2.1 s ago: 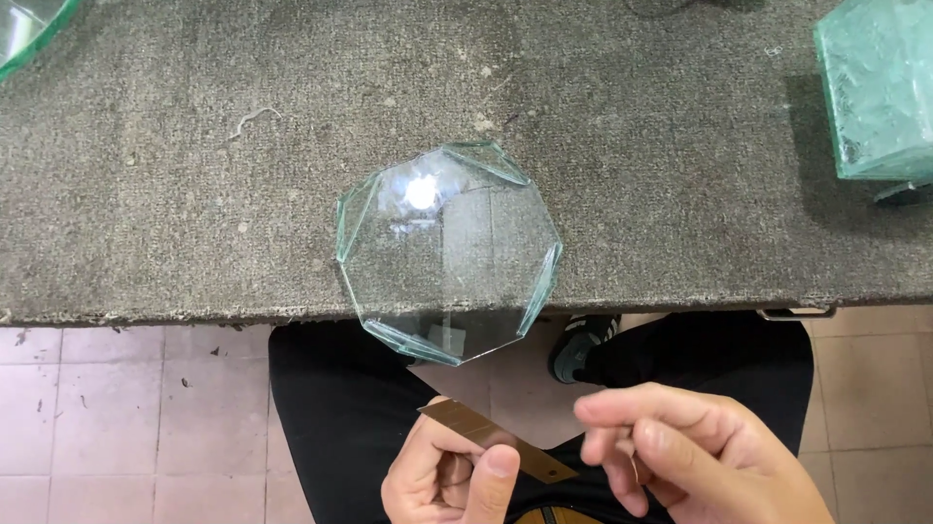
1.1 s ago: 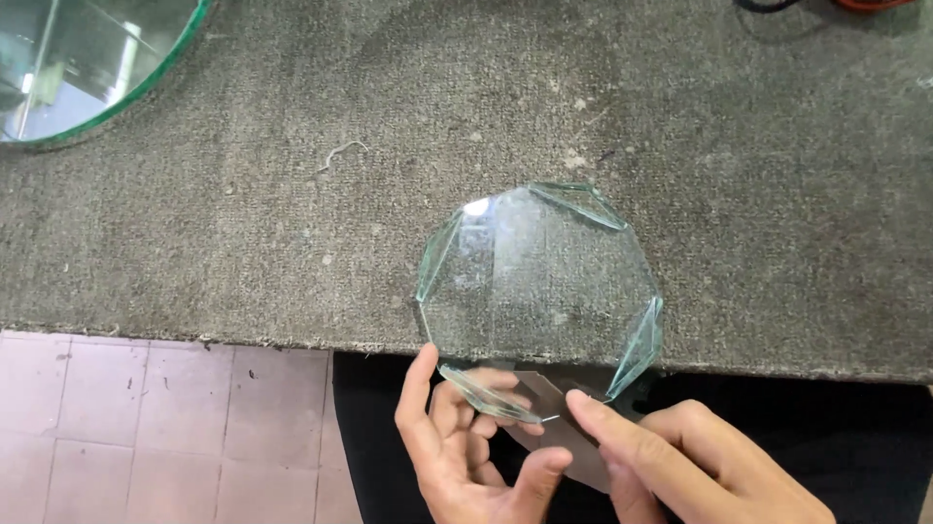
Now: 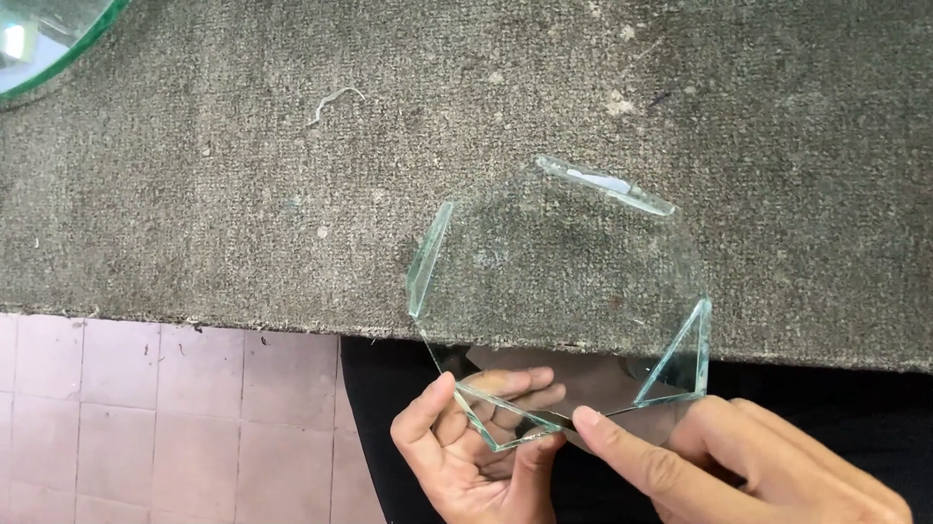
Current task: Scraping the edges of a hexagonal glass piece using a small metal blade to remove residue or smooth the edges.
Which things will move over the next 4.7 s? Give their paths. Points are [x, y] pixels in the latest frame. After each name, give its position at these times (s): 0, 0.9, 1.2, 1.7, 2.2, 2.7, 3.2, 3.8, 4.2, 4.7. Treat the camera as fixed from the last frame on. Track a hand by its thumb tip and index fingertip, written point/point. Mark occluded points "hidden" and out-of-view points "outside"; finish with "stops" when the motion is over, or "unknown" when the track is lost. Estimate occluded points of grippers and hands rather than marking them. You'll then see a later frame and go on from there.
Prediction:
small metal blade: [590, 440] [588, 430] [599, 426] [585, 444] [598, 436] [600, 446] [600, 448] [607, 455] [608, 441] [598, 446]
right hand: [588, 429]/[631, 438] [573, 409]/[673, 523] [579, 411]/outside [591, 424]/[575, 428] [601, 426]/[558, 399] [616, 435]/[562, 401] [630, 437]/[579, 403] [610, 432]/outside [612, 433]/[685, 523] [607, 436]/[640, 472]

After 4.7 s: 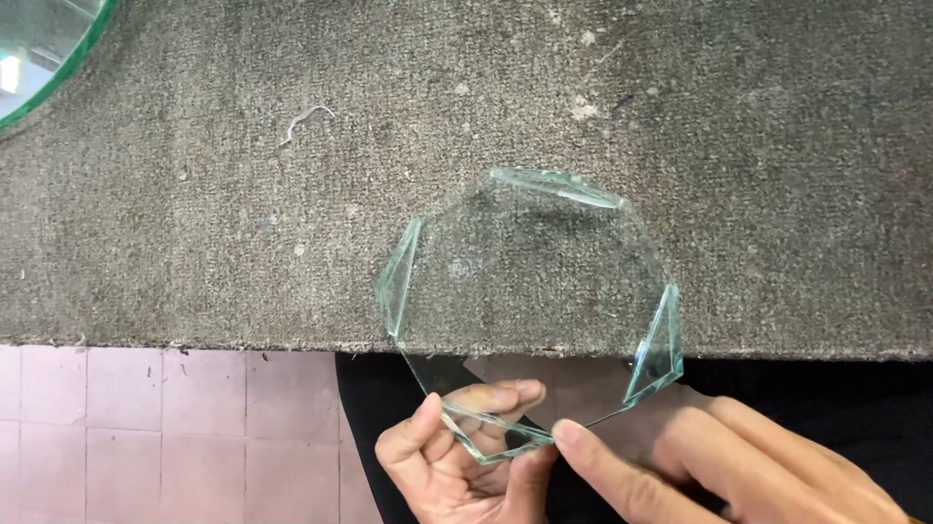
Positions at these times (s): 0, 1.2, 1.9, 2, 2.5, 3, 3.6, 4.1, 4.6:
small metal blade: [583, 447] [575, 444] [538, 442] [535, 452] [541, 449] [518, 444] [497, 430] [510, 436] [518, 437]
right hand: [592, 436]/[626, 471] [588, 444]/[530, 408] [540, 433]/[498, 413] [549, 434]/[503, 416] [543, 438]/[501, 419] [521, 431]/[470, 412] [503, 443]/[456, 401] [506, 443]/[461, 403] [505, 431]/[496, 437]

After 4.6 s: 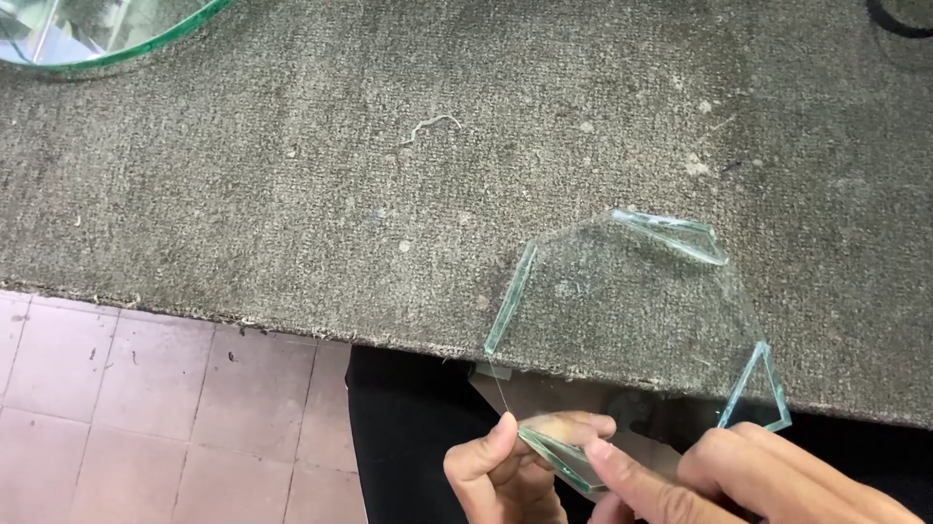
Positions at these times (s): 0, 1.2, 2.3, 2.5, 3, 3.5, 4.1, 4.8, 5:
polygonal clear glass dish with triangular sides: [634, 348] [637, 349] [634, 350] [636, 351] [635, 352] [635, 353] [617, 321] [559, 484] outside
small metal blade: [612, 464] [609, 460] [606, 449] [620, 447] [614, 461] [625, 467] [898, 340] outside outside
left hand: [610, 454]/[521, 423] [621, 461]/[522, 421] [615, 469]/[521, 419] [609, 473]/[520, 421] [605, 457]/[520, 420] [603, 465]/[515, 417] [581, 424]/[524, 386] outside/[491, 367] outside/[508, 400]
right hand: [599, 457]/[586, 462] [607, 459]/[575, 431] [621, 467]/[576, 412] [641, 471]/[602, 410] [666, 482]/[631, 398] [720, 488]/[684, 384] outside/[896, 322] outside outside

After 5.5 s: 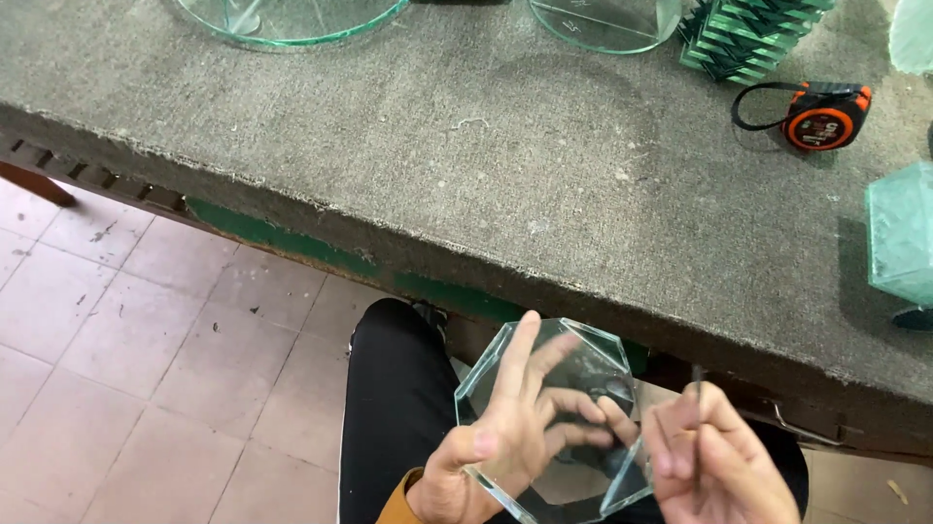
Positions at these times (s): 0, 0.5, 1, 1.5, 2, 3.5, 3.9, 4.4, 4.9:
polygonal clear glass dish with triangular sides: [554, 422] [517, 475] outside outside outside outside outside outside outside
small metal blade: [697, 429] [704, 484] outside outside outside outside outside outside outside
left hand: [494, 425]/[537, 318] [396, 422]/[518, 355] [434, 503]/[568, 412] outside/[613, 467] outside/[618, 461] outside/[624, 468] outside/[632, 473] outside/[618, 477] outside/[622, 478]
right hand: [706, 432]/[691, 438] [704, 484]/[697, 501] outside outside/[672, 515] outside outside outside outside outside

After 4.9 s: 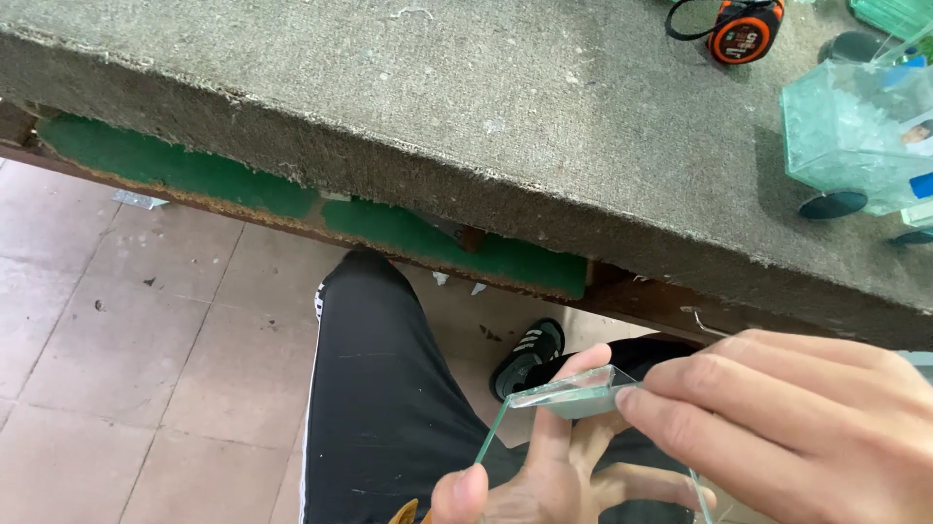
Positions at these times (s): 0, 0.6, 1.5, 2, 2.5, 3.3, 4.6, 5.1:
polygonal clear glass dish with triangular sides: [589, 479] [589, 476] [595, 480] [598, 471] [598, 468] [593, 462] [580, 461] [592, 465]
small metal blade: [620, 397] [622, 398] [628, 399] [648, 380] [617, 389] [632, 368] [673, 351] [664, 367]
left hand: [489, 460]/[613, 351] [486, 459]/[613, 348] [510, 443]/[647, 346] [517, 441]/[647, 337] [490, 436]/[606, 335] [503, 439]/[609, 333] [465, 434]/[582, 332] [478, 442]/[592, 340]
right hand: [659, 502]/[632, 406] [674, 509]/[634, 402] [676, 478]/[634, 412] [681, 435]/[652, 398] [643, 483]/[623, 403] [683, 436]/[634, 385] [703, 362]/[679, 353] [755, 433]/[677, 376]

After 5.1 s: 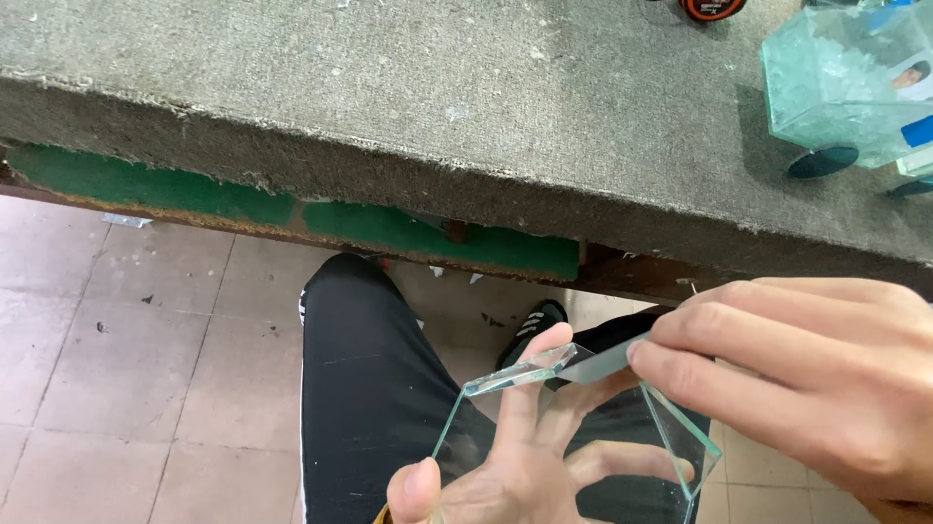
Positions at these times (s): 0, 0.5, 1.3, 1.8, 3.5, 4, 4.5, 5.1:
polygonal clear glass dish with triangular sides: [561, 463] [569, 463] [577, 465] [536, 410] [571, 431] [573, 444] [574, 441] [577, 437]
small metal blade: [631, 354] [630, 350] [637, 354] [662, 321] [646, 344] [642, 350] [657, 349] [652, 352]
left hand: [438, 450]/[561, 329] [457, 454]/[581, 326] [476, 453]/[601, 329] [401, 379]/[526, 309] [444, 419]/[583, 327] [455, 431]/[579, 341] unknown
right hand: [722, 421]/[650, 361] [687, 416]/[639, 359] [682, 399]/[645, 363] [659, 327]/[652, 321] [677, 383]/[634, 357] [648, 415]/[627, 361] [657, 428]/[640, 358] [690, 362]/[651, 348]

